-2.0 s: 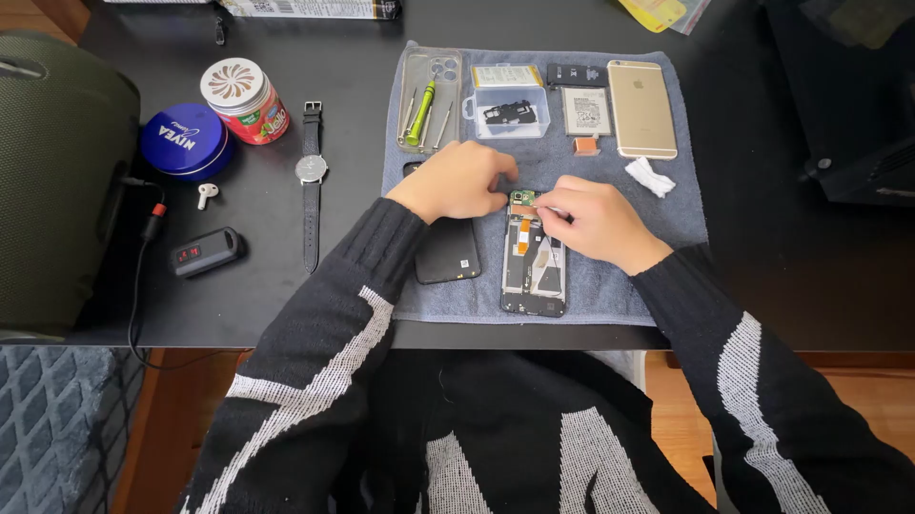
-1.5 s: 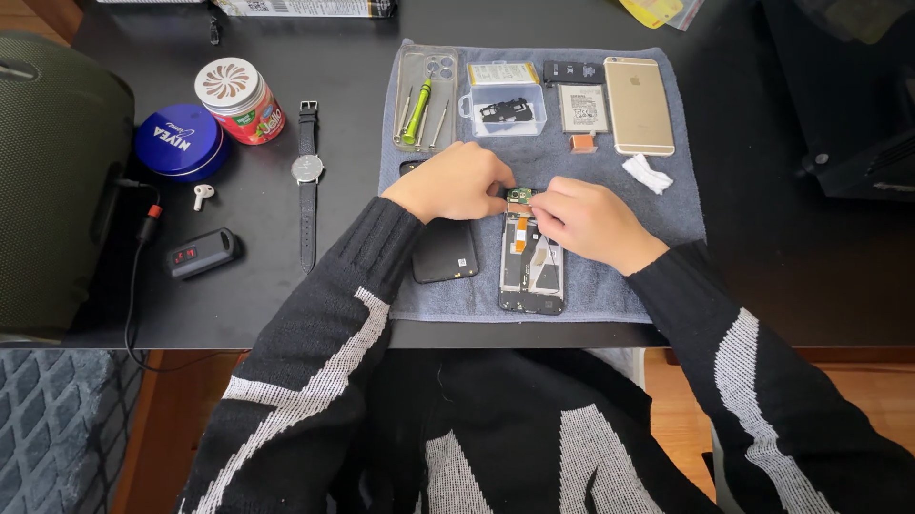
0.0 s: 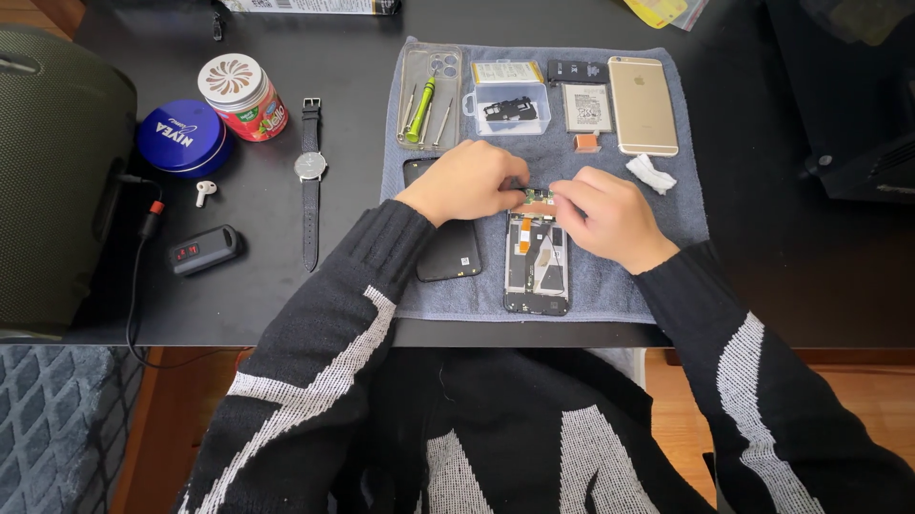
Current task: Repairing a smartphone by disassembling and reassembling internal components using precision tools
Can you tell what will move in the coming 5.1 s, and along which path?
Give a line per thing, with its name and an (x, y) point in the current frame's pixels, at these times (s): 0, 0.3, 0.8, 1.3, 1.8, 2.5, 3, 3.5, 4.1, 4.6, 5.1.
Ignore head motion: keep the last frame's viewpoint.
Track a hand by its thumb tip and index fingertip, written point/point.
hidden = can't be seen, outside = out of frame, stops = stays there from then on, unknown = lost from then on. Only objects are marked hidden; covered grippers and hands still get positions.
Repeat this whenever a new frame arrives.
green circuit board with copper shield: (535, 204) (535, 204) (535, 204) (535, 204) (535, 204) (535, 204) (535, 204) (538, 206) (537, 205) (536, 204) (544, 182)
thin metal pry tool: (543, 193) (545, 192) (556, 191) (556, 192) (556, 193) (569, 187) (575, 184) hidden hidden (583, 177) (583, 177)
left hand: (518, 197)/(524, 190) (518, 194)/(525, 191) (471, 152)/(470, 151) (469, 171)/(474, 166) (475, 168)/(476, 156) (487, 163)/(486, 157) (511, 190)/(514, 183) (521, 221)/(518, 199) (514, 219)/(514, 197) (517, 217)/(512, 195) (523, 177)/(517, 179)
right hand: (560, 192)/(551, 192) (562, 188)/(556, 191) (564, 187)/(557, 191) (564, 186)/(559, 192) (565, 187)/(557, 192) (571, 181)/(565, 183) (576, 190)/(570, 182) (558, 219)/(547, 196) (559, 218)/(549, 198) (561, 216)/(555, 202) (572, 182)/(563, 183)

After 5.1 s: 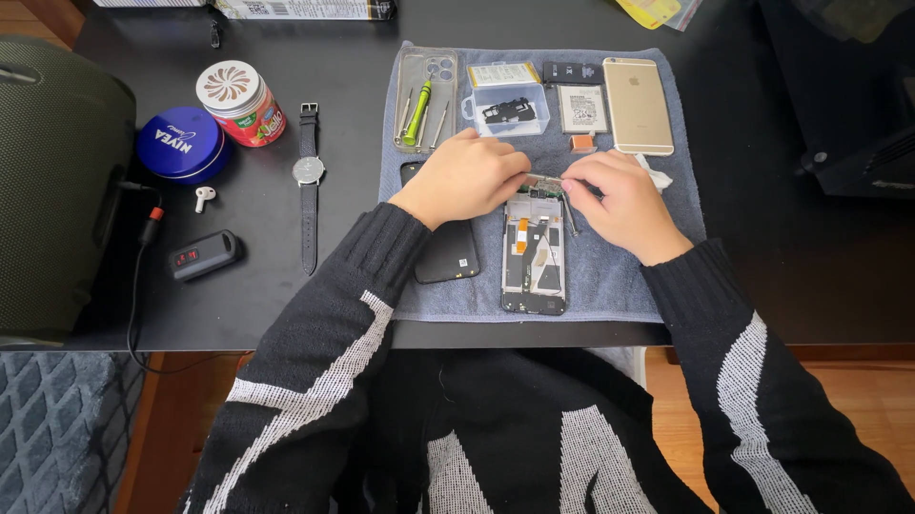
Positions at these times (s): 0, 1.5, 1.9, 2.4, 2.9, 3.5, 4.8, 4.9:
green circuit board with copper shield: (542, 183) (507, 112) stops
silver precision screwdriver: (570, 217) (570, 217) (570, 217) (570, 217) (570, 217) (568, 203) (608, 199) (609, 199)
left hand: (521, 177)/(515, 180) (490, 197)/(511, 199) (495, 222)/(504, 208) (505, 257)/(504, 230) (503, 269)/(533, 216) (508, 278)/(529, 220) (523, 276)/(540, 212) (522, 277)/(540, 212)
right hand: (569, 183)/(561, 183) (543, 106)/(538, 117) (585, 187)/(580, 181) (594, 196)/(596, 194) (606, 186)/(609, 188) (573, 218)/(582, 212) (629, 188)/(618, 196) (628, 188)/(616, 197)

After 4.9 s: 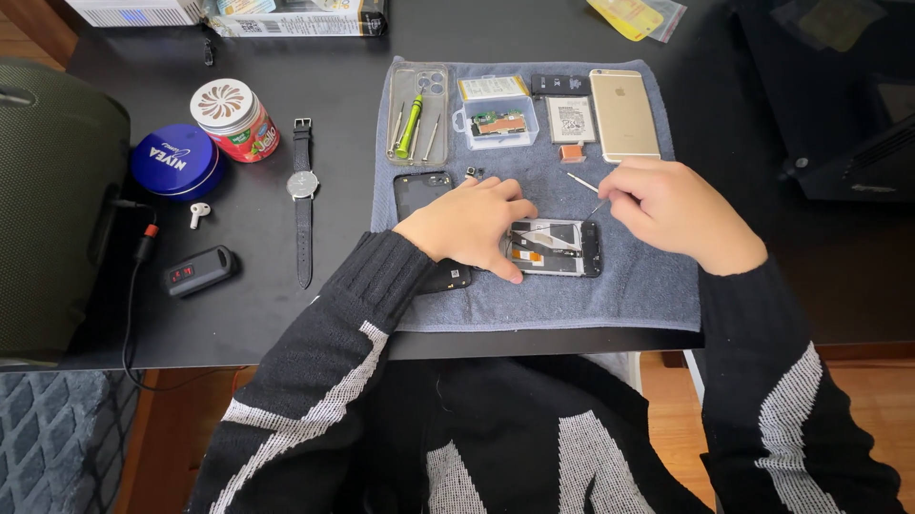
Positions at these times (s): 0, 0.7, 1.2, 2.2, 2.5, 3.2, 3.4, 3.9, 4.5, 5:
right hand: (617, 195)/(607, 204) (612, 190)/(622, 211) (613, 196)/(615, 213) (609, 189)/(608, 207) (612, 186)/(608, 202) (617, 191)/(606, 208) (612, 188)/(605, 205) (598, 192)/(594, 206) (593, 191)/(583, 196) (593, 194)/(593, 205)

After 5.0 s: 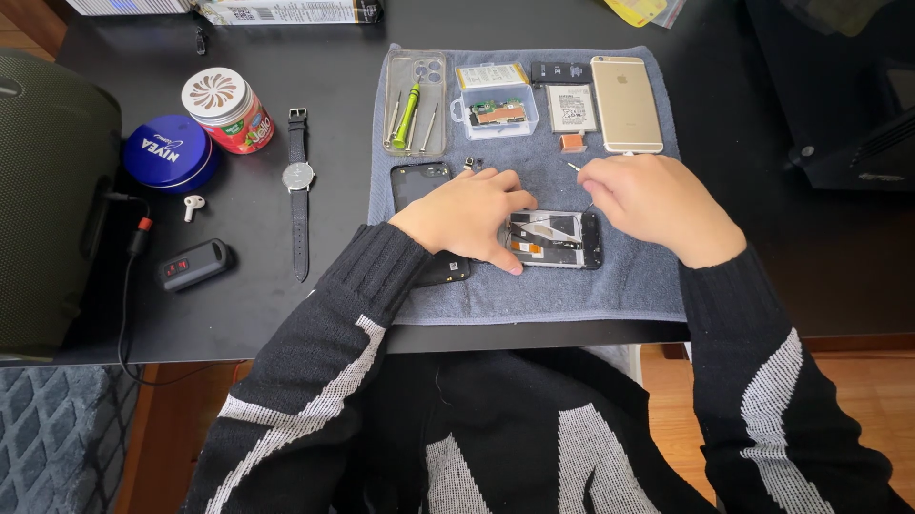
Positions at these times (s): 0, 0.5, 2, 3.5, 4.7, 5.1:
right hand: (593, 185)/(593, 197) (595, 186)/(605, 199) (596, 190)/(601, 195) (599, 192)/(614, 202) (604, 184)/(602, 201) (606, 181)/(603, 196)

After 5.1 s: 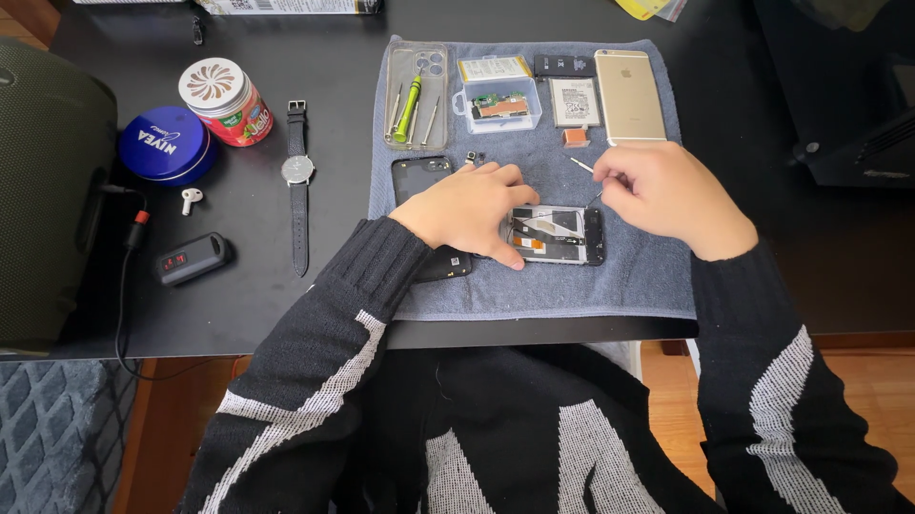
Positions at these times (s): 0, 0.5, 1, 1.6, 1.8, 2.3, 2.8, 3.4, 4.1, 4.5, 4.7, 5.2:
silver precision screwdriver: (600, 191) (590, 179) (607, 161) (624, 152) (619, 166) (609, 195) stops
left hand: (523, 273)/(529, 209) (554, 217)/(544, 200) (515, 125)/(505, 130) (530, 94)/(505, 116) (545, 174)/(537, 150) (537, 278)/(544, 209) stops
right hand: (610, 176)/(607, 191) (593, 176)/(578, 176) (620, 155)/(605, 158) (649, 144)/(632, 146) (649, 164)/(637, 172) (619, 179)/(615, 195) (618, 173)/(619, 194) (614, 180)/(609, 192) (615, 179)/(605, 189) (616, 183)/(613, 190) (613, 180)/(607, 188) (613, 185)/(606, 184)

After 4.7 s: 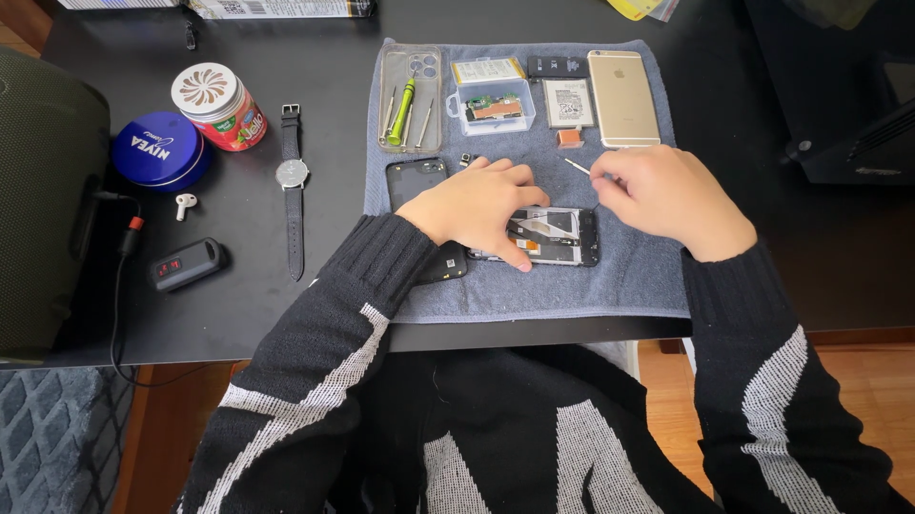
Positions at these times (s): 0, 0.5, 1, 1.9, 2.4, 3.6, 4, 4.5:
silver precision screwdriver: (598, 198) (598, 198) (599, 197) (578, 181) (606, 162) (591, 201) stops
left hand: (533, 277)/(536, 213) (532, 276)/(537, 212) (532, 276)/(536, 211) (549, 203)/(540, 200) (493, 94)/(481, 122) (539, 266)/(540, 204) (531, 265)/(536, 201) (531, 267)/(536, 202)
right hand: (605, 181)/(599, 188) (605, 185)/(598, 185) (604, 187)/(604, 189) (588, 168)/(571, 176) (627, 151)/(609, 154) (601, 190)/(599, 206) (597, 191)/(600, 211) (598, 198)/(616, 221)

